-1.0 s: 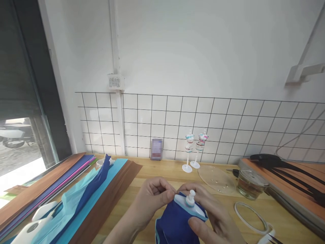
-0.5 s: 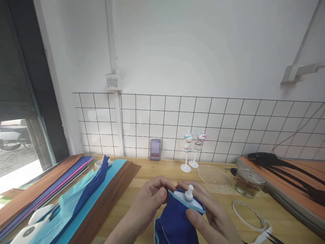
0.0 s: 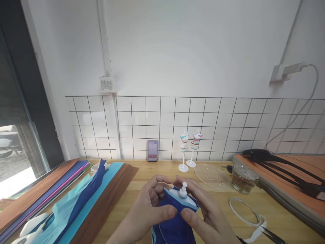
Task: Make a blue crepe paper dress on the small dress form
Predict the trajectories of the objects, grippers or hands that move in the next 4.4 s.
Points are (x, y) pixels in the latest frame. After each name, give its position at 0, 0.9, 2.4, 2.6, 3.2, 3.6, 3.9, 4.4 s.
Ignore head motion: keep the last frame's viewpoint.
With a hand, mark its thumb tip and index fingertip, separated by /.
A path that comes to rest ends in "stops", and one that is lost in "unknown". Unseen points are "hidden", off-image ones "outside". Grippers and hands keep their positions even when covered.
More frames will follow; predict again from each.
dark blue crepe paper strip with light blue trim: (177, 208) (173, 206) (177, 233) (175, 221) (179, 197) (178, 194) (179, 192) (181, 198)
small white dress form with blue skirt: (175, 225) (172, 222) (176, 230) (173, 226) (169, 214) (168, 211) (168, 209) (168, 215)
left hand: (178, 212)/(173, 184) (171, 200)/(171, 176) (170, 207)/(174, 176) (165, 199)/(168, 172) (163, 182)/(161, 170) (164, 180)/(157, 174) (165, 180)/(156, 175) (165, 181)/(155, 166)
right hand: (182, 209)/(179, 181) (193, 191)/(182, 183) (194, 201)/(185, 192) (196, 197)/(186, 184) (197, 188)/(191, 178) (193, 185)/(187, 172) (190, 187)/(189, 191) (193, 187)/(190, 190)

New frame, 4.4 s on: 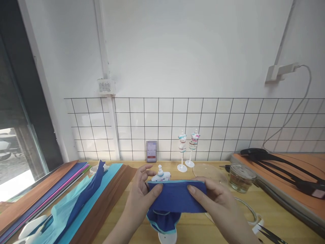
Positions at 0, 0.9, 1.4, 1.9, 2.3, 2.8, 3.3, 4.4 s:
dark blue crepe paper strip with light blue trim: (177, 197) (184, 212) (176, 229) (185, 198) (186, 198) (192, 225) (186, 220) (182, 223)
small white dress form with blue skirt: (164, 214) (171, 218) (169, 214) (172, 222) (177, 234) stops
left hand: (161, 181)/(152, 167) (174, 204)/(161, 165) (176, 205)/(154, 161) unknown
right hand: (188, 186)/(185, 189) (189, 207)/(188, 209) unknown

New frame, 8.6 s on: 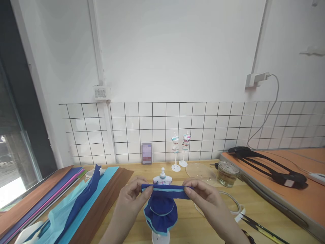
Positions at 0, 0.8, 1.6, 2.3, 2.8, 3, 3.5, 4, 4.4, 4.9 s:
dark blue crepe paper strip with light blue trim: (165, 191) (165, 193) (165, 193) (166, 193) (166, 194) (166, 197) (164, 202) (159, 208) (154, 225) (161, 213)
small white dress form with blue skirt: (161, 209) (161, 209) (161, 209) (161, 209) (161, 209) (165, 213) (163, 216) (163, 220) (162, 231) (164, 227)
left hand: (152, 186)/(151, 195) (151, 185)/(149, 191) (151, 185)/(149, 193) (154, 184)/(150, 191) (154, 186)/(152, 191) (154, 187)/(153, 191) (154, 186)/(155, 188) (154, 185)/(151, 172) (160, 193)/(159, 172) (164, 189)/(161, 172)
right hand: (185, 188)/(184, 192) (183, 185)/(181, 188) (183, 183)/(182, 190) (183, 182)/(180, 187) (181, 181)/(178, 186) (179, 181)/(177, 188) (173, 183)/(171, 188) (168, 192)/(166, 195) (168, 211)/(165, 214) (170, 196)/(168, 202)

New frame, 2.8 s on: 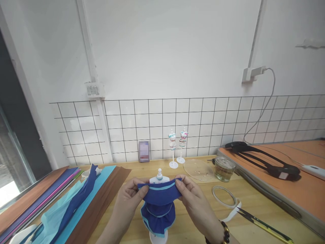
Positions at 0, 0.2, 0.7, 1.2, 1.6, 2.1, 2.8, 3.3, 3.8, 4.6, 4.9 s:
dark blue crepe paper strip with light blue trim: (161, 193) (161, 196) (159, 201) (154, 208) (148, 225) (156, 213) (170, 193) (169, 193) (169, 192) (168, 193) (169, 196)
small white dress form with blue skirt: (158, 211) (159, 213) (158, 216) (157, 221) (156, 232) (159, 227) (165, 214) (163, 214) (164, 214) (167, 215) (167, 216)
left hand: (148, 185)/(146, 190) (149, 187)/(148, 190) (149, 185)/(150, 187) (149, 184)/(146, 170) (155, 193)/(154, 171) (159, 188)/(156, 171) (167, 177)/(162, 172) (166, 178)/(161, 173) (165, 176)/(167, 181) (163, 177)/(169, 181) (163, 178)/(169, 182)
right hand: (177, 179)/(174, 184) (174, 179)/(172, 186) (168, 181)/(166, 186) (163, 191)/(161, 194) (161, 211)/(159, 215) (165, 195)/(162, 201) (173, 181)/(169, 179) (172, 183)/(169, 180) (171, 181)/(170, 180) (174, 182)/(175, 180) (177, 184)/(175, 186)

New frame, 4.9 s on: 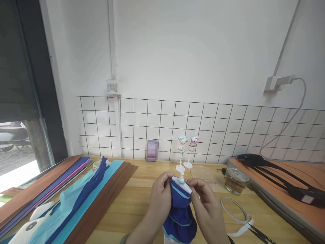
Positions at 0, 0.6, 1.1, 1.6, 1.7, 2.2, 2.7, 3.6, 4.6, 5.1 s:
dark blue crepe paper strip with light blue trim: (180, 196) (179, 196) (179, 191) (178, 186) (178, 186) (178, 185) (177, 188) stops
small white dress form with blue skirt: (179, 216) (178, 216) (179, 211) (180, 208) (181, 208) (181, 208) (178, 211) (180, 210) stops
left hand: (175, 178)/(181, 183) (172, 176)/(177, 182) (172, 173)/(172, 171) (169, 171)/(165, 168) (171, 172)/(166, 167) (171, 172)/(164, 165) (173, 172)/(166, 168) (174, 174)/(176, 175) (168, 172)/(162, 159) (171, 172)/(165, 162)
right hand: (189, 186)/(187, 187) (185, 198)/(186, 191) (188, 186)/(187, 183) (190, 182)/(189, 181) (190, 183)/(189, 181) (190, 183)/(188, 181) (187, 187)/(185, 183) (187, 186)/(185, 183) stops

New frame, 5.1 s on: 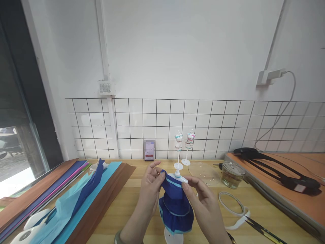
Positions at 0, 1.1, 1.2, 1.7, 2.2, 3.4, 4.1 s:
dark blue crepe paper strip with light blue trim: (172, 187) (174, 189) (173, 188) (172, 186) (169, 188) (161, 210) (163, 211)
small white dress form with blue skirt: (176, 207) (175, 208) (175, 207) (177, 207) (176, 210) (171, 222) (173, 228)
left hand: (166, 171)/(160, 162) (167, 174)/(165, 163) (164, 173)/(163, 163) (162, 177)/(164, 168) (172, 183)/(168, 166) (163, 196)/(168, 167) (168, 202)/(174, 166)
right hand: (184, 183)/(181, 180) (184, 184)/(181, 180) (185, 183)/(181, 180) (185, 183)/(181, 179) (184, 185)/(180, 179) (173, 202)/(170, 200) (173, 216)/(174, 179)

